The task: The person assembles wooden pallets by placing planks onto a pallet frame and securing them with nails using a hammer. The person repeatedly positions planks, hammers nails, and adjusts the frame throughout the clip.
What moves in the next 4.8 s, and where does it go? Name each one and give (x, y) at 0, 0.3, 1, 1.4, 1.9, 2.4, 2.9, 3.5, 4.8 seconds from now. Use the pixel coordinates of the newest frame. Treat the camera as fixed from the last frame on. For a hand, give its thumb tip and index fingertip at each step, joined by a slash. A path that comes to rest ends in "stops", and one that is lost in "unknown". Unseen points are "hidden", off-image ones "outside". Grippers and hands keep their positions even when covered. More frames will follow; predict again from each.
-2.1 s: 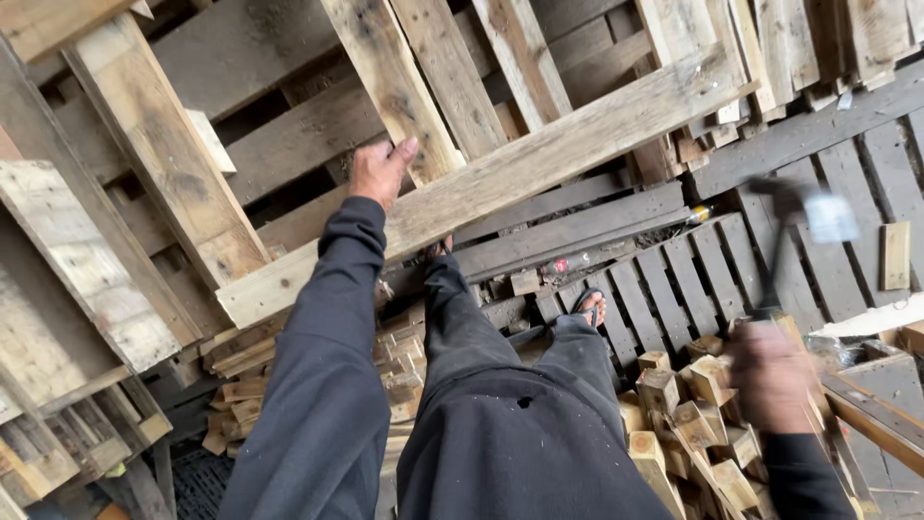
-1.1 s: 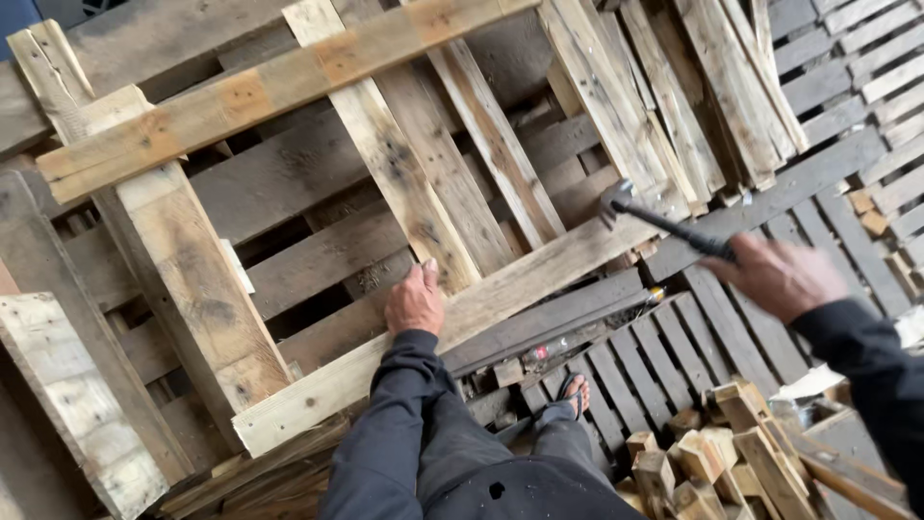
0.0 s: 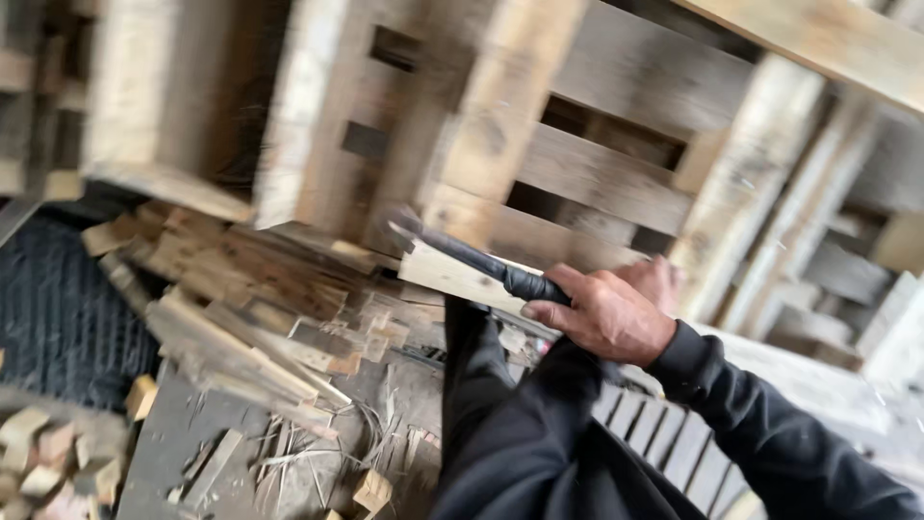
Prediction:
claw hammer with black grip: (476, 260) (734, 329) (677, 437) (672, 422) (678, 425) (679, 438) (736, 472) (678, 427) (915, 339)
handful of nails: hidden hidden (630, 307) (611, 368) (620, 323) (635, 324) (631, 320) (612, 294) hidden
left hand: (686, 280)/(661, 279) (674, 273)/(644, 268) (635, 281)/(644, 285) (617, 335)/(620, 344) (651, 334)/(648, 314) (655, 339)/(657, 326) (653, 337)/(656, 326) (632, 293)/(638, 292) (635, 288)/(603, 294)
right hand: (545, 318)/(569, 292) (703, 406)/(700, 406) (650, 495)/(636, 496) (643, 464)/(638, 466) (650, 462)/(646, 463) (644, 486)/(643, 487) outside/(680, 508) (664, 488)/(665, 494) (904, 376)/outside

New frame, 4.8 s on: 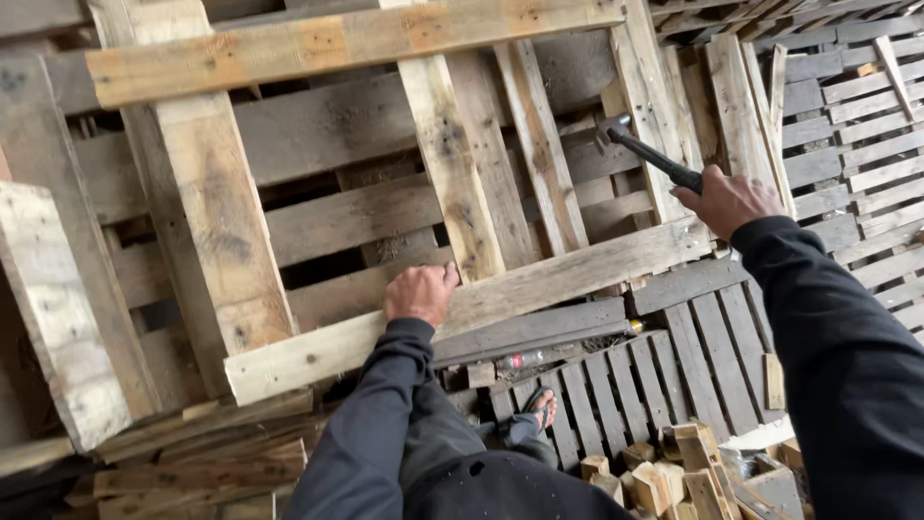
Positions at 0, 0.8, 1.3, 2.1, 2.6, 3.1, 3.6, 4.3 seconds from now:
claw hammer with black grip: (657, 160) (575, 310) (586, 322) (564, 352) (556, 381) (517, 389) (603, 368) (750, 380)
left hand: (451, 264)/(440, 284) (458, 262)/(434, 280) (462, 263)/(450, 269) (468, 244)/(453, 269) (470, 248)/(456, 267) (470, 252)/(453, 272) (469, 246)/(457, 262) (468, 239)/(459, 249)
right hand: (669, 190)/(704, 194) (576, 355)/(584, 363) (583, 375)/(586, 382) (568, 403)/(572, 413) (571, 426)/(587, 426) (552, 427)/(564, 424) (571, 404)/(578, 405) (714, 377)/(667, 384)

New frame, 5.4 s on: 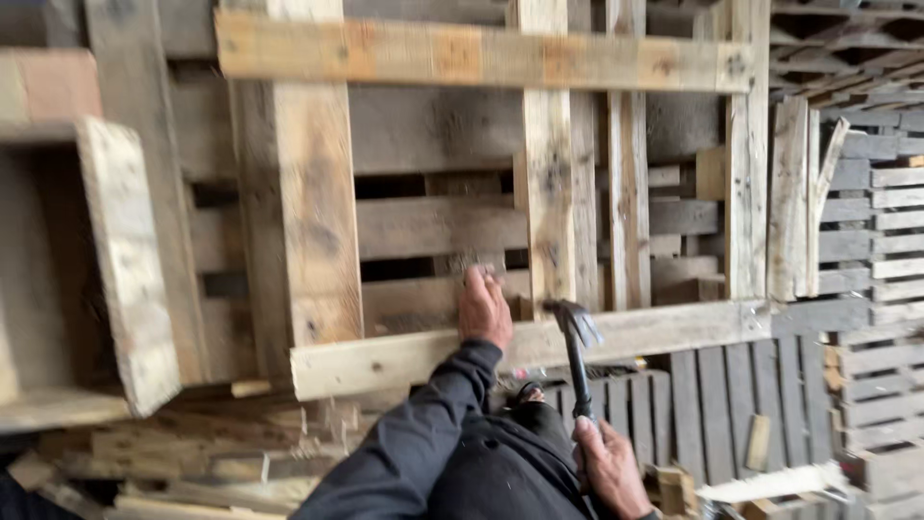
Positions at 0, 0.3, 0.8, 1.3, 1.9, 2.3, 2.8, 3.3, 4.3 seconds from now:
claw hammer with black grip: (577, 373) (572, 288) (599, 297) stops
orange-stained wooden plank: (488, 56) (488, 56) (488, 56) (499, 83) (572, 21) (557, 30) (557, 30) (538, 34) (507, 40)
handful of nails: hidden (455, 272) hidden hidden hidden hidden hidden hidden (644, 94)
left hand: (489, 273)/(485, 270) (468, 267)/(477, 270) (478, 182)/(479, 186) (440, 104)/(441, 118) (670, 85)/(661, 19) (707, 88)/(700, 30) (715, 84)/(710, 24) (678, 92)/(677, 25) (633, 61)/(648, 66)
right hand: (575, 417)/(576, 435) (589, 343)/(615, 322) (640, 267)/(641, 260) (710, 108)/(725, 95) (726, 75)/(739, 67) (708, 109)/(679, 124) (726, 97)/(730, 105) (743, 64)/(747, 55) (756, 65)/(763, 49)

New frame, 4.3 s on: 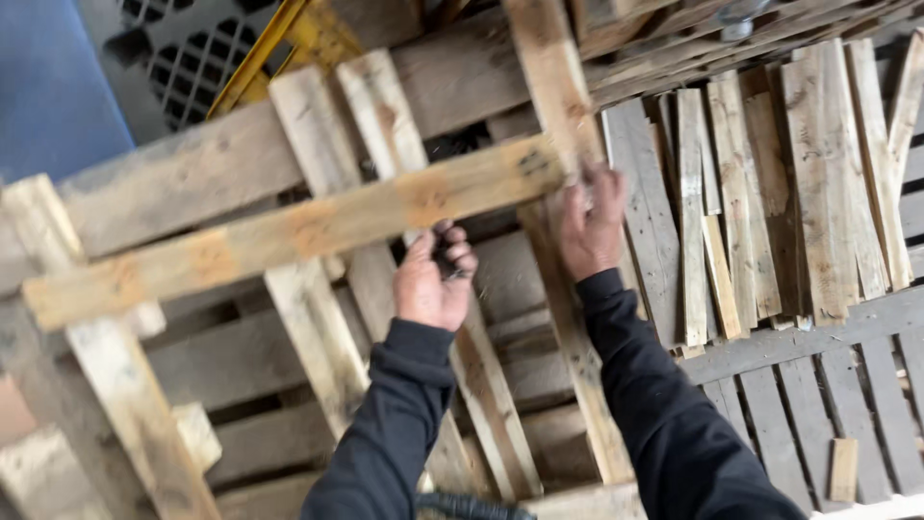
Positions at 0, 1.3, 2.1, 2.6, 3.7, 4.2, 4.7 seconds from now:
claw hammer with black grip: (462, 507) (552, 376) (609, 289) (648, 249) (646, 219) (640, 233) (682, 182)
handful of nails: (448, 260) (445, 315) (507, 163) (537, 154) hidden hidden hidden
left hand: (423, 228)/(443, 226) (437, 304)/(456, 285) (530, 161)/(527, 153) (551, 160)/(549, 146) (445, 118)/(446, 112) (431, 110)/(435, 110) (317, 222)/(329, 217)
right hand: (574, 191)/(581, 166) (534, 451)/(546, 440) (594, 355)/(599, 359) (609, 311)/(615, 312) (642, 276)/(633, 295) (635, 290)/(630, 303) (683, 236)/(689, 257)

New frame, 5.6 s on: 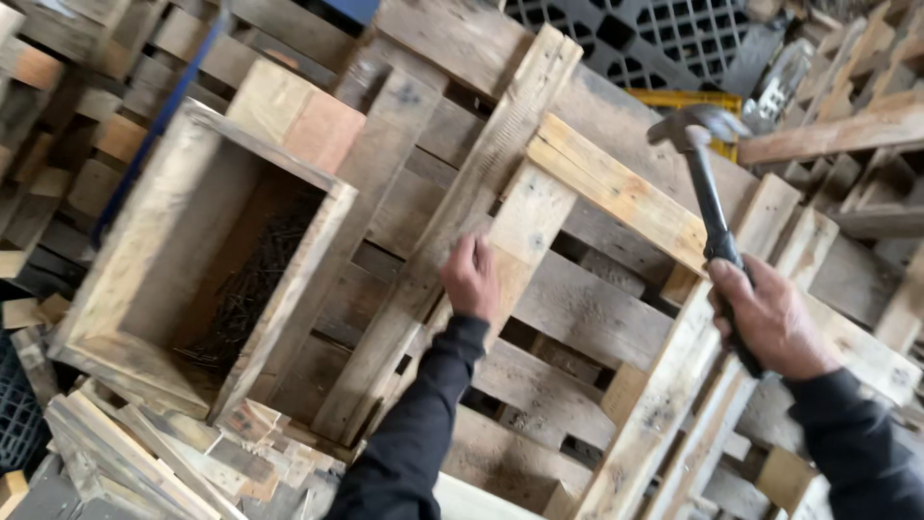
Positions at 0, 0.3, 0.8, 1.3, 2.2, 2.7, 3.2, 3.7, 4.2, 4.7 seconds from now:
claw hammer with black grip: (715, 224) (641, 362) (567, 293) (560, 288) (574, 331) (575, 332) (674, 232) (562, 301) (539, 285) (548, 303)
wide stained pallet runner with blocks: (498, 274) (498, 274) (498, 274) (498, 274) (498, 274) (498, 274) (471, 298) (468, 299) (476, 301) (465, 310)
left hand: (484, 234)/(485, 224) (539, 142)/(529, 133) (529, 161)/(521, 147) (525, 164)/(521, 155) (523, 175)/(542, 150) (522, 183)/(540, 155) (520, 181)/(538, 152) (538, 141)/(535, 143) (540, 138)/(535, 134) (521, 173)/(530, 153)
right hand: (715, 267)/(714, 290) (641, 391)/(617, 407) (568, 295)/(551, 304) (560, 290)/(544, 301) (559, 366)/(556, 382) (553, 379)/(559, 381) (668, 273)/(654, 291) (591, 360)/(600, 334) (574, 325)/(583, 309) (546, 319)/(532, 328)

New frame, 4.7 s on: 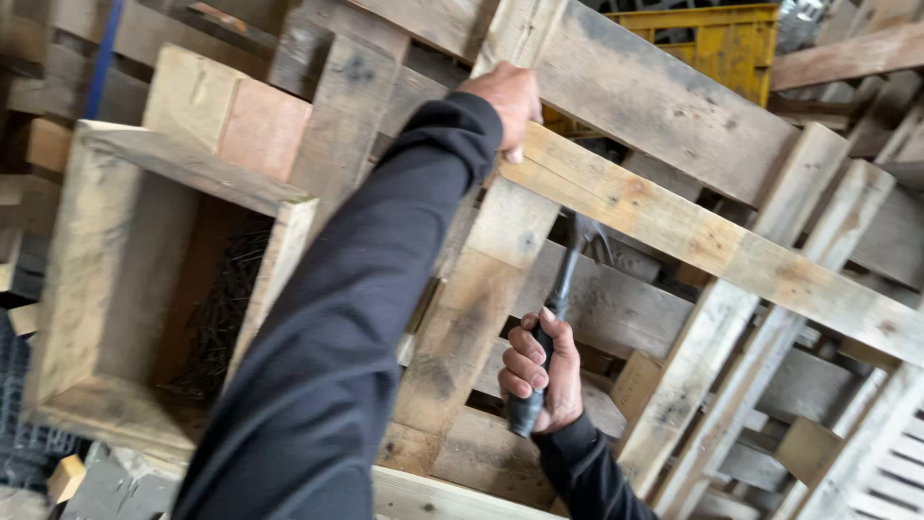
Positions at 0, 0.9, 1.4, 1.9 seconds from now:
claw hammer with black grip: (556, 303) (584, 362) (576, 251) (574, 254)
left hand: (518, 147)/(528, 119) (517, 153)/(534, 117) (513, 164)/(528, 102) (452, 148)/(466, 139)
right hand: (555, 320)/(539, 334) (565, 413)/(570, 414) (569, 311)/(575, 318) (570, 311)/(572, 310)

